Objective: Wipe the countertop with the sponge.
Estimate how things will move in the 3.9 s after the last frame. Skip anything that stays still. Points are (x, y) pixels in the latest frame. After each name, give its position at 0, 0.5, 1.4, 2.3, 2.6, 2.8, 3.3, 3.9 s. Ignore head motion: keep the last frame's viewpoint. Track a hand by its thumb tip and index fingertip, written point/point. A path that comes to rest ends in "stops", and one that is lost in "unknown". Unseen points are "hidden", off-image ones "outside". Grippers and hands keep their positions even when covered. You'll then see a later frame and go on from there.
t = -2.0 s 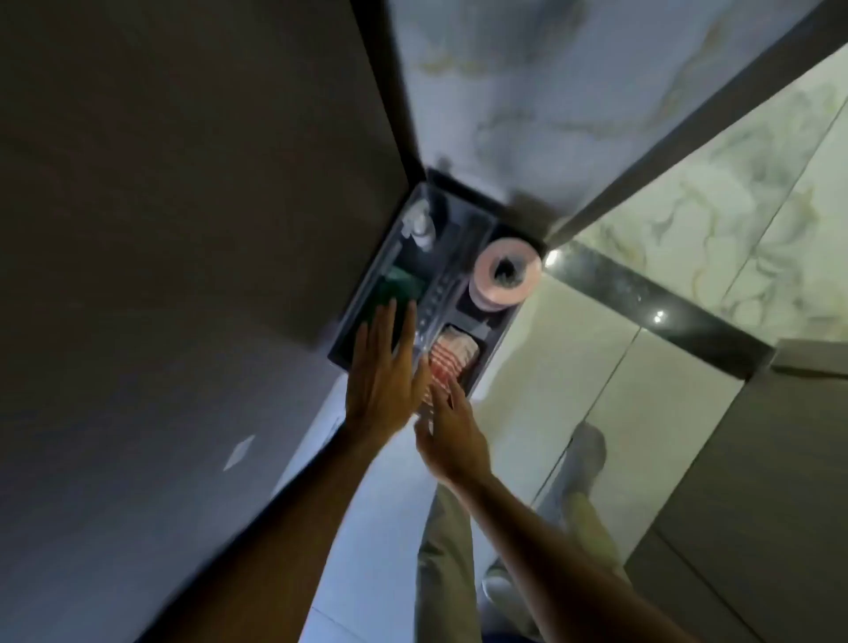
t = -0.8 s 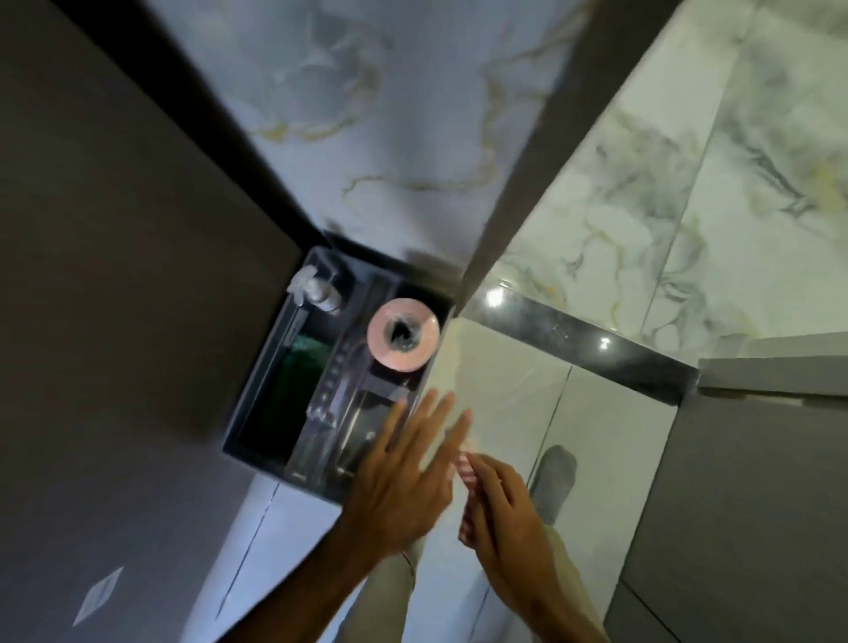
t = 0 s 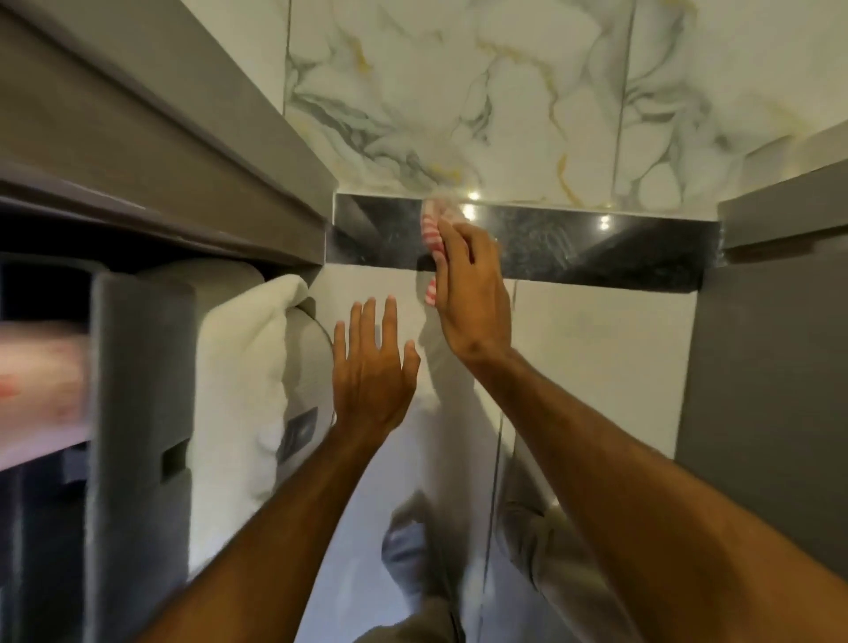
red and white striped sponge cloth: (435, 244) (403, 223) (423, 244) (385, 226) (437, 208) (402, 237) (406, 235) (460, 243)
left hand: (410, 338)/(385, 300) (390, 310)/(373, 280) (375, 307)/(355, 279) (375, 307)/(353, 279) (377, 306)/(355, 278) (381, 309)/(358, 278) (400, 318)/(384, 287) (431, 314)/(418, 283)
right hand: (444, 240)/(456, 223) (391, 255)/(392, 218) (413, 269)/(413, 227) (386, 264)/(379, 222) (413, 228)/(425, 186) (391, 268)/(389, 228) (406, 276)/(402, 237) (451, 276)/(456, 237)

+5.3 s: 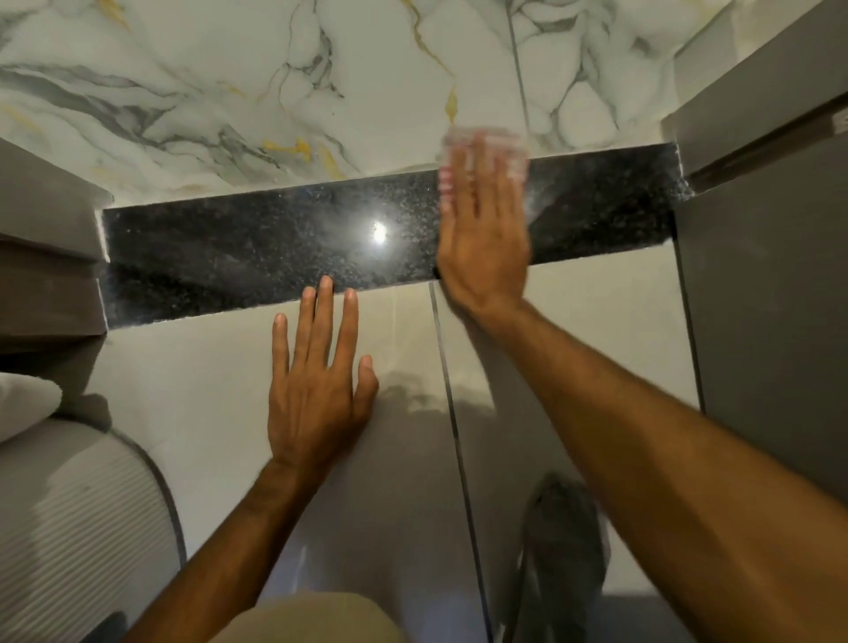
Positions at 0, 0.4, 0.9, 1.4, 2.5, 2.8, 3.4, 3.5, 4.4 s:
red and white striped sponge cloth: (482, 172) (611, 203) (630, 206) (618, 230) (627, 265) (514, 190) (402, 214) (398, 269) (376, 197)
left hand: (358, 357)/(336, 294) (419, 358)/(412, 294) (445, 346)/(439, 283) (444, 346)/(436, 284) (438, 347)/(423, 280) (426, 358)/(410, 291) (344, 383)/(314, 325) (339, 382)/(306, 327) (299, 388)/(257, 341)
right hand: (449, 210)/(463, 149) (571, 218)/(603, 164) (592, 225)/(627, 177) (585, 250)/(615, 196) (590, 296)/(638, 252) (487, 237)/(516, 176) (385, 264)/(400, 200) (387, 314)/(384, 249) (328, 234)/(352, 170)

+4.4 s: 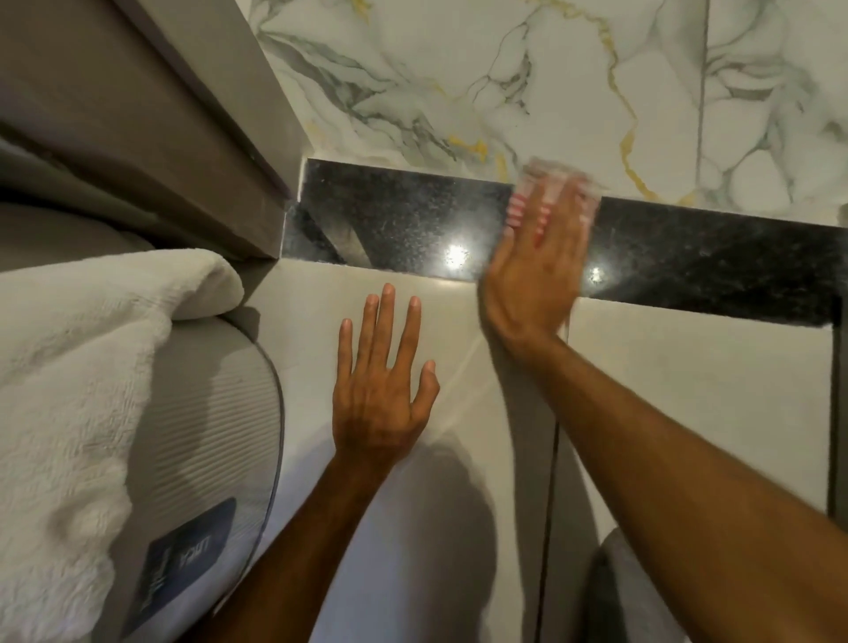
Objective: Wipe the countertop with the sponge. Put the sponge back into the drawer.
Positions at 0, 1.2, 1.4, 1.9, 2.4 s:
red and white striped sponge cloth: (551, 203) (334, 240) (428, 373) hidden hidden
left hand: (418, 358)/(398, 303) (368, 385)/(325, 340) (392, 424)/(340, 362) unknown
right hand: (493, 226)/(535, 174) (346, 300)/(336, 243) (443, 419)/(431, 365) unknown

